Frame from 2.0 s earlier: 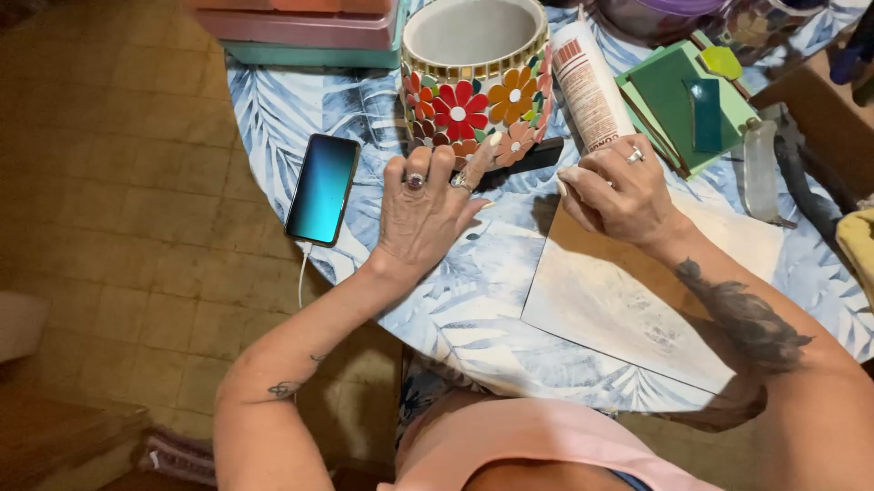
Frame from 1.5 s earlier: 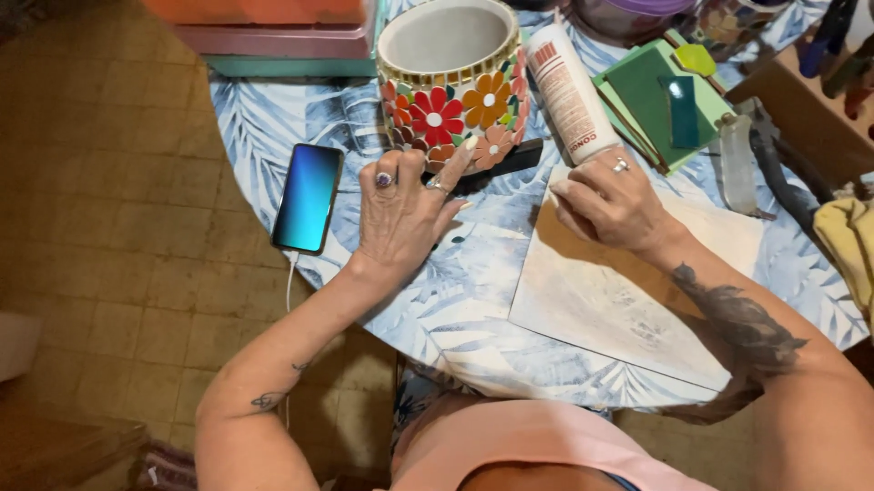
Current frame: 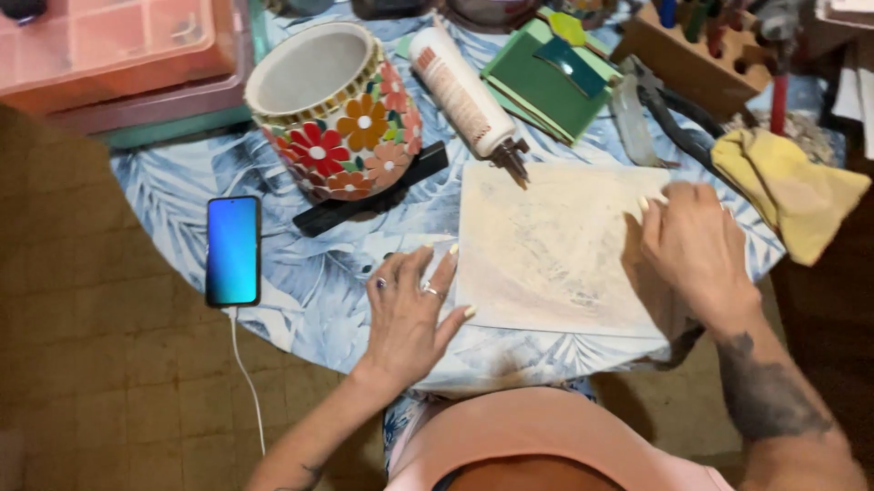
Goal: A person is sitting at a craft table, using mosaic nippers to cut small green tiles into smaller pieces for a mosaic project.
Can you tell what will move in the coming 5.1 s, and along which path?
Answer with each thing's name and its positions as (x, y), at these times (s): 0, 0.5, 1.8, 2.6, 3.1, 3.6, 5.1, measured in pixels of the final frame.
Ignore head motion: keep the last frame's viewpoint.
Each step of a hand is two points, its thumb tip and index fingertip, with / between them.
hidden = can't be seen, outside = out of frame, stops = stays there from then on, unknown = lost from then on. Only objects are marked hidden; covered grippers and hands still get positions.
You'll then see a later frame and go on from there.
stained white paper sheet: (563, 250) (572, 248) outside hidden hidden hidden outside
white glue bottle: (462, 93) (462, 93) (462, 93) (511, 118) (515, 140) stops
left hand: (468, 307)/(451, 257) (498, 317)/(477, 261) (440, 289)/(436, 264) (424, 272)/(434, 250) (393, 31)/(391, 29) (460, 50)/(452, 47) (479, 52)/(464, 50)
right hand: (650, 206)/(666, 199) (676, 253)/(677, 254) outside (535, 169)/(553, 120) (546, 191)/(566, 140) (548, 187)/(569, 142) (538, 194)/(564, 156)

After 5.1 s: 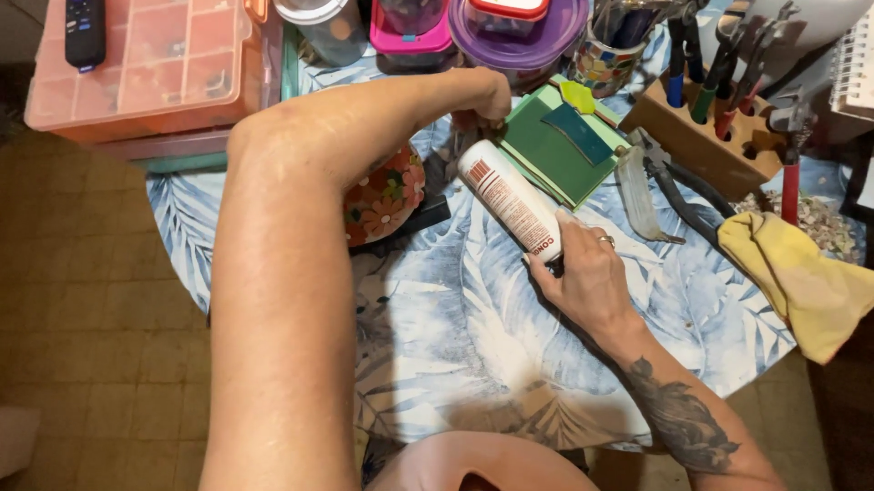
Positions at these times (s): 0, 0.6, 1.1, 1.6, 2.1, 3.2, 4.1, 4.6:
white glue bottle: (512, 202) (512, 203) (507, 207) (495, 202) (407, 90) (446, 142) stops
green tile strip: hidden hidden hidden hidden hidden (469, 349) (433, 348) (410, 314)
red-handled mosaic nippers: (792, 166) (792, 166) (792, 166) (792, 166) (792, 166) (794, 170) (844, 166) (651, 242)
left hand: (491, 115)/(477, 111) (490, 125)/(479, 122) (480, 136)/(471, 134) (479, 118)/(468, 106) unknown
right hand: (531, 259)/(559, 225) (532, 261)/(558, 223) (526, 262)/(555, 224) (520, 254)/(540, 217) (461, 182)/(491, 156) (745, 202)/(747, 213) (823, 180)/(819, 176) (698, 278)/(688, 276)

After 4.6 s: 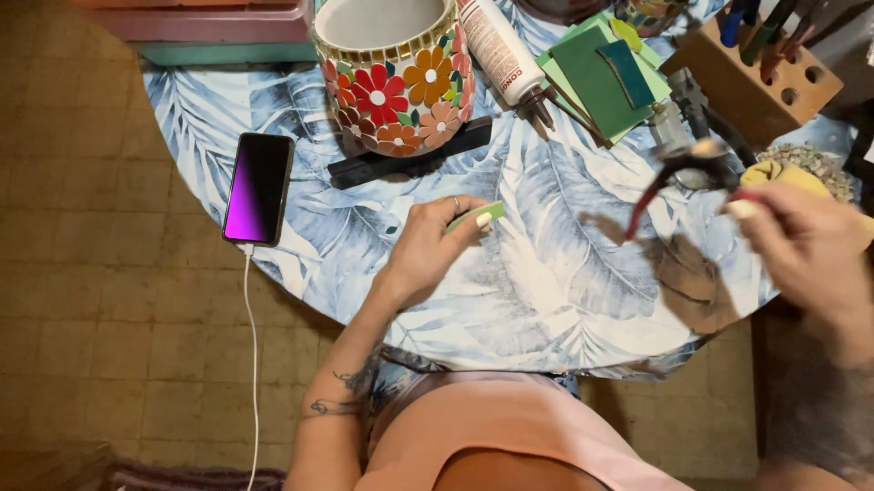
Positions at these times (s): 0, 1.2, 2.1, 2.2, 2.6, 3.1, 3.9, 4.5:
green tile strip: (479, 214) (492, 234) (494, 232) (496, 232) (502, 243) (495, 243) (483, 243) (478, 237)
red-handled mosaic nippers: (690, 175) (568, 216) (569, 221) (571, 221) (587, 195) (540, 268) (559, 215) (553, 222)
left hand: (486, 217)/(498, 214) (502, 233)/(510, 240) (505, 232)/(510, 244) (507, 231)/(511, 243) (505, 252)/(526, 238) (500, 302)/(515, 300) (493, 243)/(499, 246) (491, 238)/(490, 243)
right hand: (740, 204)/(729, 203) (629, 229)/(601, 210) (612, 235)/(608, 225) (615, 231)/(612, 225) (589, 240)/(588, 218) (517, 306)/(528, 279) (597, 229)/(588, 221) (592, 235)/(570, 209)

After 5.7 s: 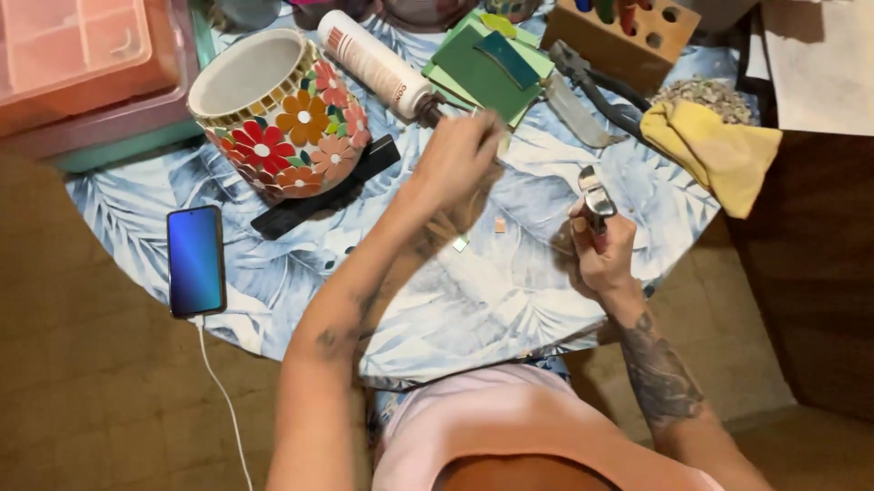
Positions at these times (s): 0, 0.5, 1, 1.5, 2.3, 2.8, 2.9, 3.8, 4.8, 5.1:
green tile strip: (503, 143) (497, 93) (492, 49) stops
red-handled mosaic nippers: (595, 205) (620, 192) (618, 188) (492, 141) (482, 182) stops
small green tile piece: (500, 225) (500, 225) (476, 208) (448, 188) (421, 194) stops
left hand: (492, 138)/(494, 141) (515, 44)/(524, 39) (526, 241)/(498, 215) (450, 200)/(445, 197) (412, 184)/(418, 203) (417, 186)/(414, 207) (420, 186)/(418, 207) (422, 191)/(424, 197) (418, 189)/(425, 206) (419, 192)/(423, 210)
right hand: (577, 220)/(571, 216) (595, 213)/(584, 212) (589, 211)/(573, 211) (521, 164)/(506, 143) (512, 198)/(494, 171) stops

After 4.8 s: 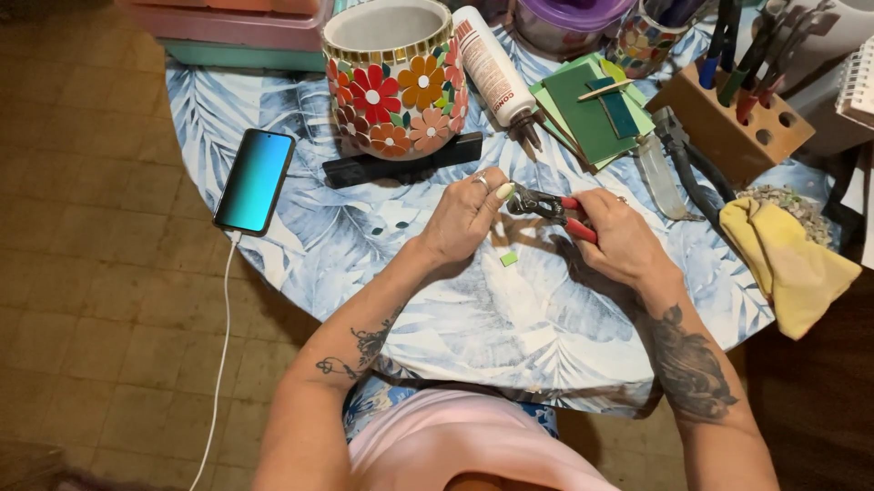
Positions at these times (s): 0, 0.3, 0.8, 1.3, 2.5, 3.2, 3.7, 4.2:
red-handled mosaic nippers: (554, 209) (555, 211) (553, 213) (553, 208) (552, 214) (552, 222) (545, 226) (543, 232)
small green tile piece: (512, 192) (511, 195) (510, 198) (513, 194) (513, 201) (514, 212) (506, 219) (503, 226)
left hand: (503, 187)/(500, 206) (503, 189)/(498, 209) (503, 189)/(500, 209) (506, 188)/(499, 208) (510, 195)/(500, 212) (508, 204)/(498, 219) (503, 214)/(493, 225) (498, 222)/(495, 230)
right hand: (576, 239)/(571, 201) (575, 238)/(572, 207) (573, 235)/(571, 213) (577, 240)/(569, 201) (575, 241)/(572, 204) (574, 240)/(575, 217) (573, 249)/(565, 212) (570, 252)/(564, 220)

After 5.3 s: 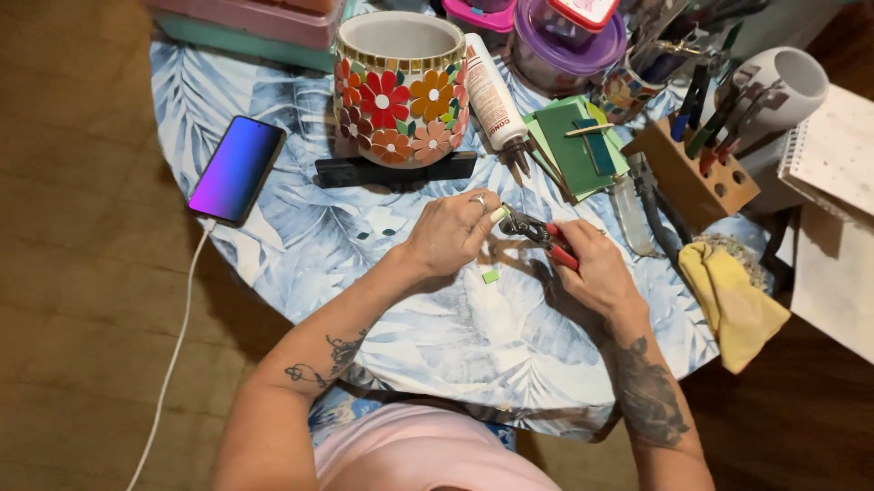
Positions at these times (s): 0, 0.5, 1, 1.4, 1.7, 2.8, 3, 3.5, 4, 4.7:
small green tile piece: (505, 210) (501, 217) (502, 222) (497, 224) (496, 226) (496, 235) (495, 239) (503, 225) stops
left hand: (498, 212)/(496, 220) (488, 216)/(496, 220) (491, 220)/(501, 225) (488, 223)/(494, 227) (488, 225)/(488, 230) (492, 228)/(493, 234) (496, 229)/(495, 233) (506, 210)/(494, 221) (502, 204)/(491, 221) (507, 215)/(495, 227)

